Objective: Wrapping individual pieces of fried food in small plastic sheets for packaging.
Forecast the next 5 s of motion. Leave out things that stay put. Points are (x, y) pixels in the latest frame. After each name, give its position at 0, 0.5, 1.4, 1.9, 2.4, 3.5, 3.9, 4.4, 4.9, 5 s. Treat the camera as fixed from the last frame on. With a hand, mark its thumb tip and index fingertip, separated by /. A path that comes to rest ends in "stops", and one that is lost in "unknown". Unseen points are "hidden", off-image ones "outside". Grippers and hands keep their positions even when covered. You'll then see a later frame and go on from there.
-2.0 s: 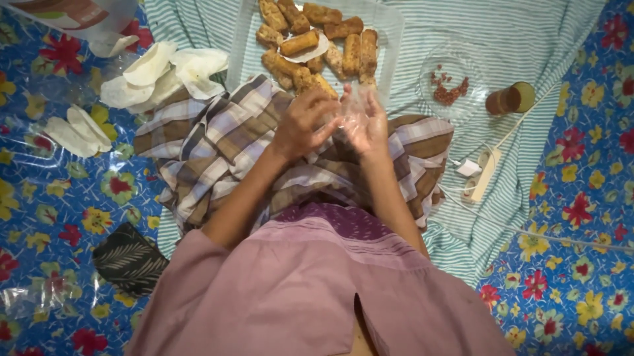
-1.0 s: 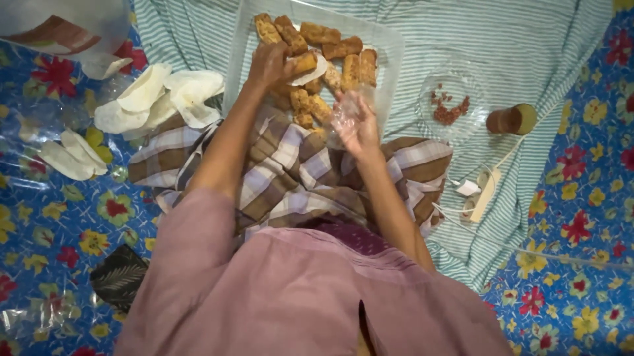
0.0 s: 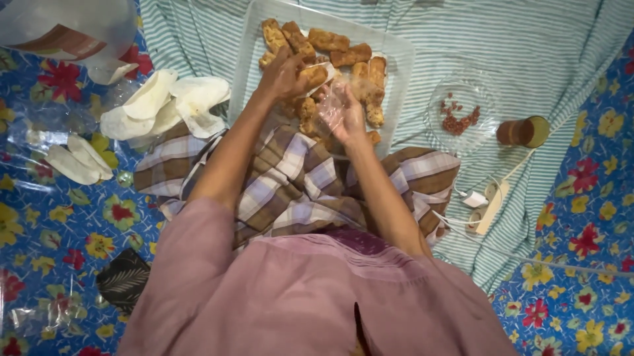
golden fried roll: (310, 77) (311, 77) (310, 93) (300, 126) (296, 130) (327, 201) (331, 201) (341, 204) (341, 192) (340, 190)
white oval paper liner: (325, 76) (326, 72) (313, 111) (306, 134) (300, 144) (344, 243) (356, 227) (362, 232) (360, 213) (360, 211)
small clear plastic wrapper: (338, 102) (336, 100) (362, 121) (364, 135) (365, 144) (375, 139) (376, 144) (375, 147) (367, 149) (366, 147)
left hand: (309, 77)/(310, 58) (318, 94)/(303, 61) (311, 97)/(304, 89) (308, 128)/(300, 114) (305, 135)/(295, 119) (329, 197)/(323, 172) (330, 198)/(326, 177) (341, 202)/(337, 177) (340, 191)/(336, 172) (339, 189)/(335, 170)
right hand: (346, 83)/(334, 86) (347, 79)/(332, 80) (381, 99)/(364, 93) (386, 115)/(370, 104) (392, 125)/(375, 116) (412, 119)/(393, 100) (412, 129)/(392, 111) (403, 136)/(385, 118) (394, 141)/(381, 120) (392, 141)/(378, 121)

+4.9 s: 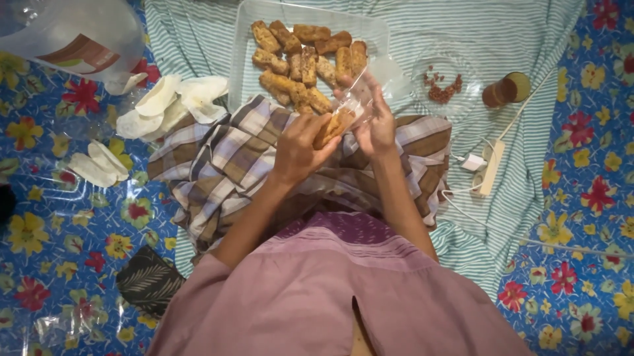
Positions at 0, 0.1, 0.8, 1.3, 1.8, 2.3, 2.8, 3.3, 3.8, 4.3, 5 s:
golden fried roll: (336, 127) (335, 125) (339, 118) (343, 117) (346, 108) (351, 100) (345, 90) (347, 100) (347, 101) (352, 95) (354, 89)
white oval paper liner: (350, 118) (349, 116) hidden hidden (342, 98) (346, 93) (337, 83) (339, 93) (341, 93) (345, 88) (349, 81)
small clear plastic wrapper: (358, 101) (356, 101) (362, 94) (362, 100) (360, 96) (361, 92) (354, 75) (355, 82) (359, 83) (357, 86) (356, 89)
left hand: (337, 140)/(330, 118) (336, 138)/(329, 117) (344, 132)/(333, 117) (344, 141)/(334, 113) (331, 129)/(328, 114) (332, 118)/(325, 100) (335, 120)/(331, 103) (336, 128)/(331, 119) (333, 119)/(329, 116) (332, 114)/(322, 120) (325, 104)/(318, 124)
right hand: (381, 88)/(366, 71) (379, 90)/(363, 74) (359, 97)/(348, 84) (364, 96)/(349, 88) (350, 102)/(342, 89) (341, 106)/(337, 96) (330, 103)/(324, 86) (373, 69)/(335, 66) (346, 88)/(349, 66) (339, 94)/(343, 71) (332, 102)/(337, 85)

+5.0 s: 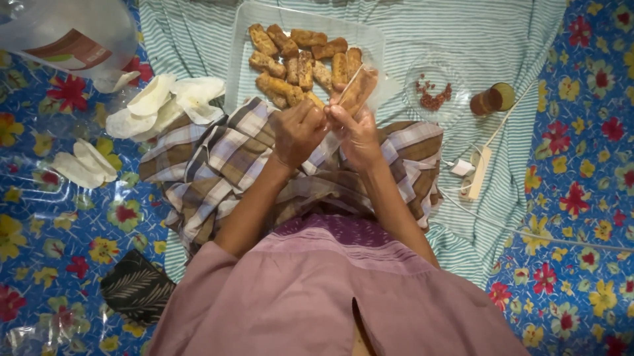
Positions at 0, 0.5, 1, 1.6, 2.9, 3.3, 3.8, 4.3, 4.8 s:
golden fried roll: (354, 93) (351, 93) (350, 92) (369, 87) (332, 134) stops
white oval paper liner: (350, 85) (346, 87) (344, 86) hidden (333, 126) stops
small clear plastic wrapper: (356, 93) (354, 93) (352, 93) (365, 99) (335, 131) stops
left hand: (326, 106)/(318, 126) (329, 110)/(319, 129) (327, 110)/(316, 129) (334, 135)/(321, 137) (318, 116)/(315, 118) (316, 117)/(311, 123) (319, 119)/(310, 125) (307, 126)/(314, 119) (331, 150)/(315, 101)
right hand: (332, 105)/(337, 89) (330, 109)/(334, 93) (328, 109)/(332, 96) (350, 107)/(352, 95) (350, 129)/(354, 126) (349, 126)/(355, 132) (351, 128)/(352, 131) (352, 132)/(361, 138) (356, 133)/(365, 137)

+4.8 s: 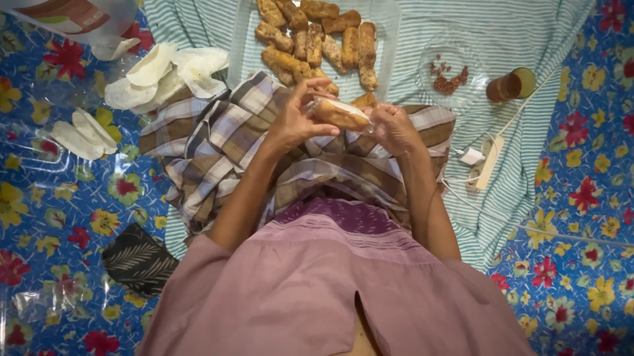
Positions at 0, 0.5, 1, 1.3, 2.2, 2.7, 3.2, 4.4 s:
golden fried roll: (341, 117) (343, 120) (328, 120) (328, 126) (375, 85) (381, 80) (385, 82) (381, 88)
white oval paper liner: (344, 108) (345, 111) (330, 111) (339, 104) (367, 79) (377, 71) (383, 72) (378, 78)
small clear plastic wrapper: (346, 117) (348, 120) (344, 123) (332, 126) (365, 91) (370, 83) (373, 86) (377, 85)
left hand: (339, 131)/(325, 78) (341, 135)/(339, 97) (329, 134)/(324, 101) (330, 150)/(329, 116) (324, 97)/(320, 91) (338, 99)/(332, 84) (335, 99)/(331, 104) (358, 104)/(351, 91)
right hand: (366, 115)/(375, 120) (367, 116)/(372, 122) (367, 114)/(370, 121) (333, 131)/(340, 91) (396, 63)/(368, 64) (410, 65)/(383, 61) (414, 67)/(393, 66) (402, 72)/(387, 70)

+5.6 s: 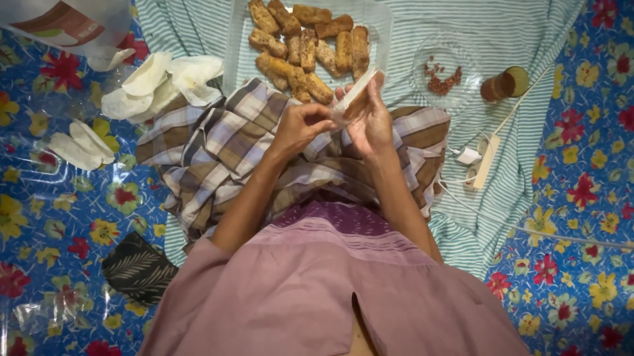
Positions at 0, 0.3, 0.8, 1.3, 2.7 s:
golden fried roll: (362, 99) (358, 101) (351, 107) (348, 105) (337, 111)
white oval paper liner: (355, 92) (351, 95) (344, 102) (337, 103) (327, 107)
small clear plastic wrapper: (358, 98) (354, 100) (350, 104) (346, 102) (335, 110)
left hand: (339, 124)/(338, 116) (332, 116)/(331, 115) (331, 120)/(333, 112) (335, 126)/(325, 102) (330, 122)/(324, 110)
right hand: (377, 81)/(356, 85) (369, 86)/(353, 88) (359, 93)/(349, 95) (347, 103)/(345, 98) (362, 112)/(377, 95)

